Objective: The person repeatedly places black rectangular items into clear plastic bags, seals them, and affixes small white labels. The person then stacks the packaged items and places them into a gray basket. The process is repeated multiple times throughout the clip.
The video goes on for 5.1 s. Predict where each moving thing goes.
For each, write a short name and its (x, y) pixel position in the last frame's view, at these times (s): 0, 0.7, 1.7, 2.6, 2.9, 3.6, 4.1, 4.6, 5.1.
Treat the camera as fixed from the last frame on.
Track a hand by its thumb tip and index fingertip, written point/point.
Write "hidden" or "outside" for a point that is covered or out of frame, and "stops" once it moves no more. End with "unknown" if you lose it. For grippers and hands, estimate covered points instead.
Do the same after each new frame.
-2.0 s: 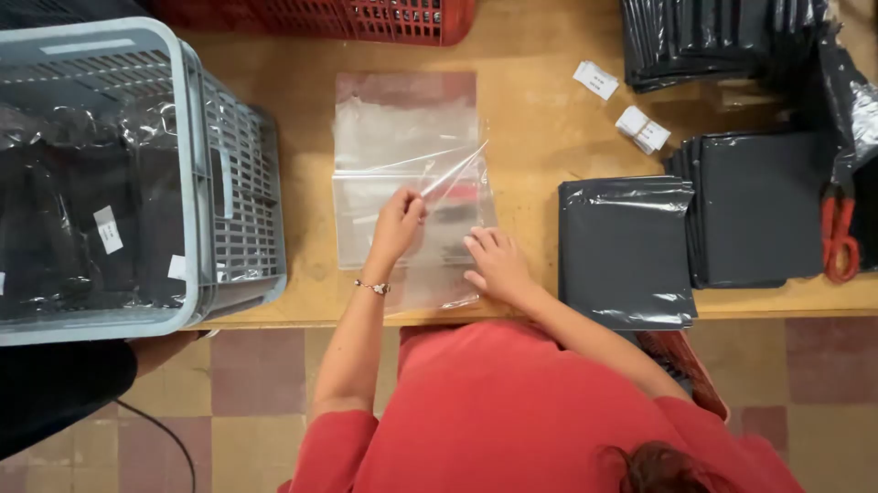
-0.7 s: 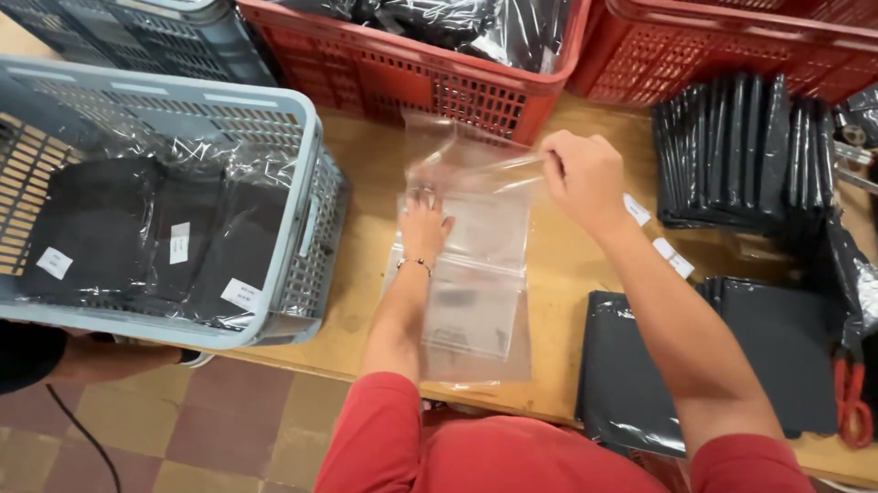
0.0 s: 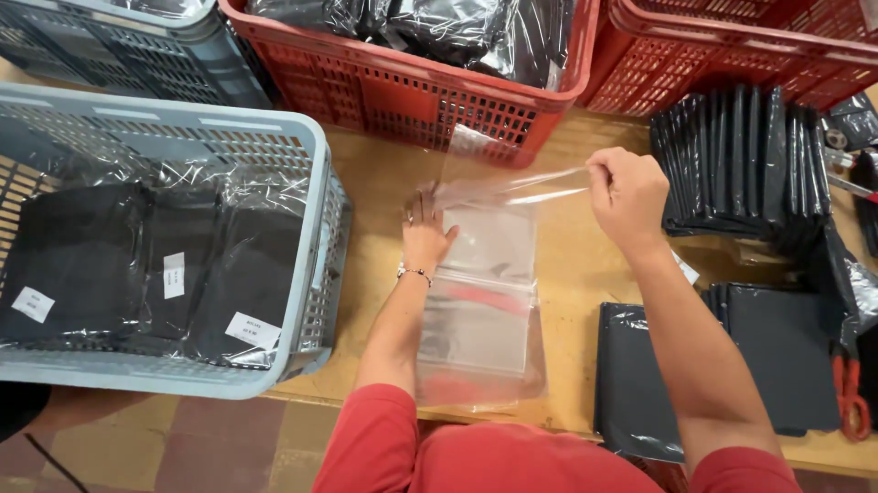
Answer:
clear plastic bag: (501, 178) (620, 261) (617, 323) (629, 314) (627, 317) (625, 303) (635, 218) (597, 262) (612, 260)
stack of folded black bags: (642, 383) (642, 383) (620, 372) (615, 373) (615, 373) (615, 373) (615, 373) (602, 370) (613, 364)
left hand: (457, 228)/(438, 199) (587, 352)/(569, 293) (562, 351)/(552, 347) (641, 381)/(628, 384) (614, 379)/(613, 379) (586, 358)/(571, 362) (557, 255)/(566, 255) (552, 298)/(549, 302) (560, 294)/(556, 301)
right hand: (594, 164)/(591, 169) (649, 302)/(661, 305) (665, 379)/(669, 384) (632, 381)/(638, 376) (627, 384)/(633, 382) (676, 346)/(688, 345) (680, 273)/(684, 274) (633, 310)/(632, 308) (661, 343)/(655, 322)

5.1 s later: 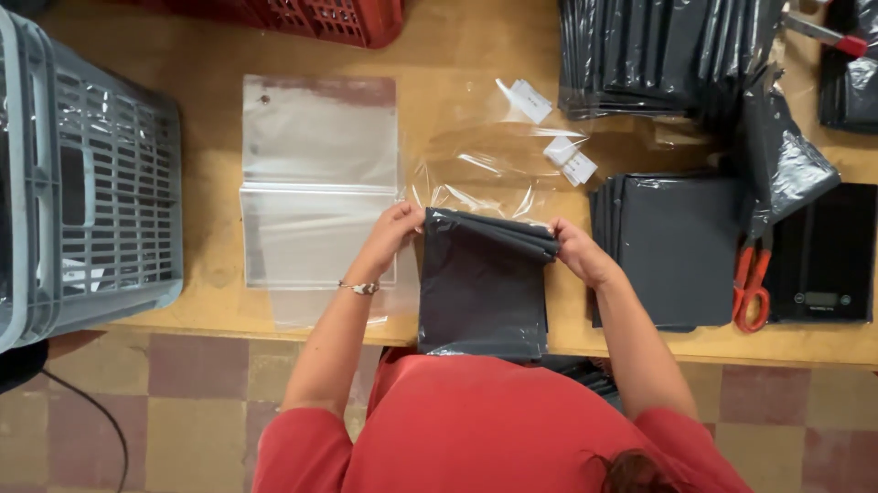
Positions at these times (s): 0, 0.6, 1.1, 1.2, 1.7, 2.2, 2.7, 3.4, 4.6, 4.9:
clear plastic bag: (491, 164) (490, 160) (492, 183) (489, 184) (493, 245) (493, 262) (470, 242) (469, 220) (470, 233) (478, 220)
stack of folded black bags: (486, 282) (481, 283) (482, 285) (480, 286) (495, 289) (486, 255) (467, 232) (466, 211) stops
small white label: (528, 101) (528, 101) (528, 101) (528, 101) (528, 101) (528, 101) (528, 101) (519, 111) (474, 231) (481, 223)
left hand: (424, 211)/(423, 218) (438, 209)/(422, 219) (419, 238)/(414, 244) (419, 236)/(415, 241) (419, 292)/(411, 291) (422, 341)/(432, 318) (454, 318)/(448, 328) (465, 293)/(461, 296) (460, 331)/(431, 314) (463, 294)/(456, 293)
right hand: (551, 253)/(545, 232) (530, 227)/(553, 220) (554, 239)/(555, 241) (548, 243)/(551, 240) (574, 298)/(572, 285) (621, 295)/(619, 301) (529, 105)/(537, 92) (539, 108)/(535, 110) (500, 316)/(501, 276) (567, 216)/(570, 212)

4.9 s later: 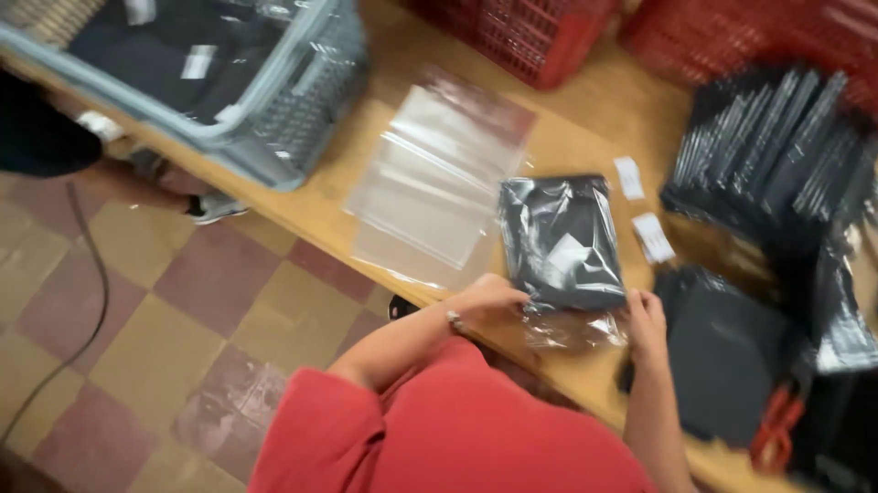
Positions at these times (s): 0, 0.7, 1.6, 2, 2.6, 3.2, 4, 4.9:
clear plastic bag: (562, 253) (327, 181) (212, 40) hidden hidden hidden hidden hidden
stack of folded black bags: (561, 242) (329, 175) (208, 51) hidden hidden hidden hidden hidden
small white label: (565, 256) (434, 173) (225, 48) hidden hidden hidden hidden hidden
stack of folded black bags: (720, 359) (720, 359) (720, 359) (716, 357) (717, 360) (713, 354) (706, 349) (705, 356)
left hand: (528, 303)/(518, 304) (394, 198)/(402, 70) (220, 43)/(191, 41) (363, 109)/(387, 104) (659, 395)/(643, 381) (658, 406)/(645, 395) (657, 394)/(638, 372) (662, 395)/(641, 370)
right hand: (637, 287)/(638, 287) (486, 194)/(480, 124) (526, 330)/(530, 322) (646, 354)/(663, 357) (712, 300)/(710, 300) (719, 304)/(705, 294) (709, 295)/(701, 279) (704, 303)/(675, 288)

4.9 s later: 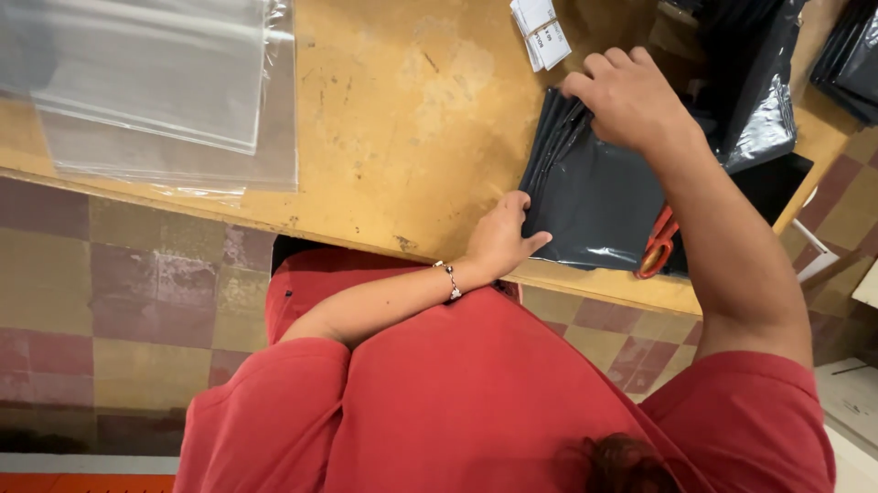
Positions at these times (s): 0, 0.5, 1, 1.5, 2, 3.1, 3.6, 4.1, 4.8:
stack of folded black bags: (597, 185) (629, 219) (586, 189) (601, 197) (403, 184) (403, 193) stops
left hand: (547, 237)/(526, 209) (566, 264)/(560, 248) (535, 245)/(512, 214) (550, 249)/(536, 210) (332, 226)/(323, 191) unknown
right hand: (606, 107)/(570, 90) (675, 202)/(672, 175) (575, 124)/(563, 90) (610, 140)/(605, 103) (366, 96)/(370, 61) outside outside outside outside

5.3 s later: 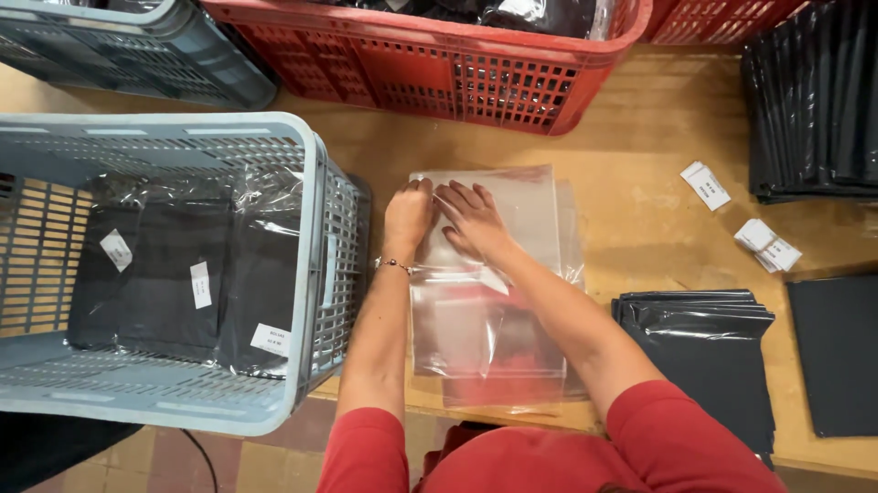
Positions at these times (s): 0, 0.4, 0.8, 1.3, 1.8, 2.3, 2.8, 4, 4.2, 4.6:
stack of folded black bags: (700, 367) (700, 367) (700, 367) (700, 367) (700, 367) (700, 367) (700, 367) (700, 367) (700, 367) (668, 365)
clear plastic bag: (488, 257) (483, 251) (506, 268) (646, 248) (687, 231) (688, 276) (686, 277) (731, 256) (690, 227) (655, 232)
left hand: (429, 197)/(427, 191) (409, 204)/(405, 194) (472, 180)/(460, 186) (639, 333)/(637, 333) (684, 325)/(683, 323) (704, 354)/(696, 347) (707, 372)/(699, 353) (671, 301)/(672, 299) (618, 284)/(622, 282) (597, 279)/(592, 282)
right hand: (444, 231)/(436, 200) (454, 220)/(442, 201) (528, 293)/(541, 266) (687, 256)/(693, 247) (720, 323)/(724, 326) (716, 353)/(735, 353) (711, 342)/(730, 347) (827, 266)/(858, 261) (759, 278)/(750, 274) (719, 289)/(720, 285)

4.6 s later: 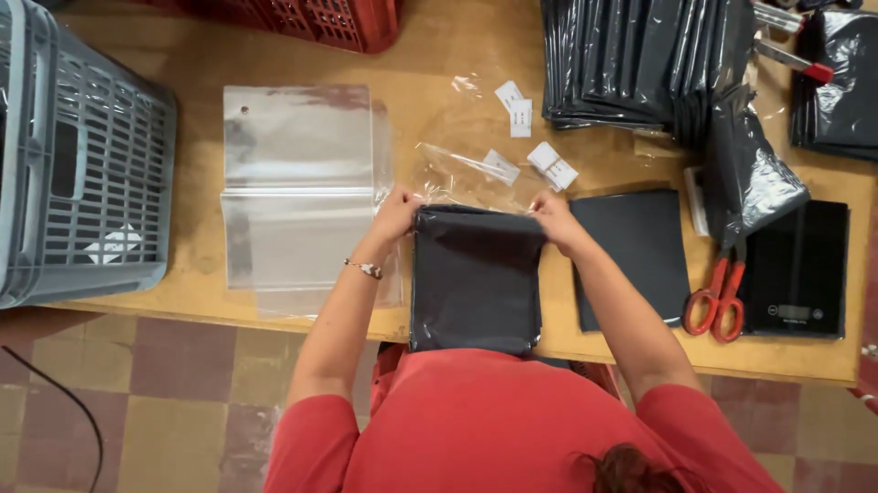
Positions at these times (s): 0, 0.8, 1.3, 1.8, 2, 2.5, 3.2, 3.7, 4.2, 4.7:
clear plastic bag: (477, 157) (469, 161) (469, 152) (473, 145) (473, 146) (469, 151) (478, 171) (482, 169) (484, 177) (489, 178)
left hand: (418, 199)/(415, 202) (415, 222)/(407, 212) (421, 208)/(409, 203) (430, 210)/(415, 215) (441, 209)/(420, 213) (453, 208)/(426, 215) (432, 230)/(422, 234) (419, 226)/(416, 227) (426, 229)/(421, 228) (428, 235)/(424, 233)
right hand: (529, 211)/(530, 207) (533, 235)/(523, 220) (519, 230)/(515, 207) (530, 219)/(536, 205) (533, 216)/(541, 204) (513, 222)/(537, 206) (551, 220)/(553, 217) (553, 216)/(555, 211) (556, 213)/(554, 208) (563, 221)/(555, 220)

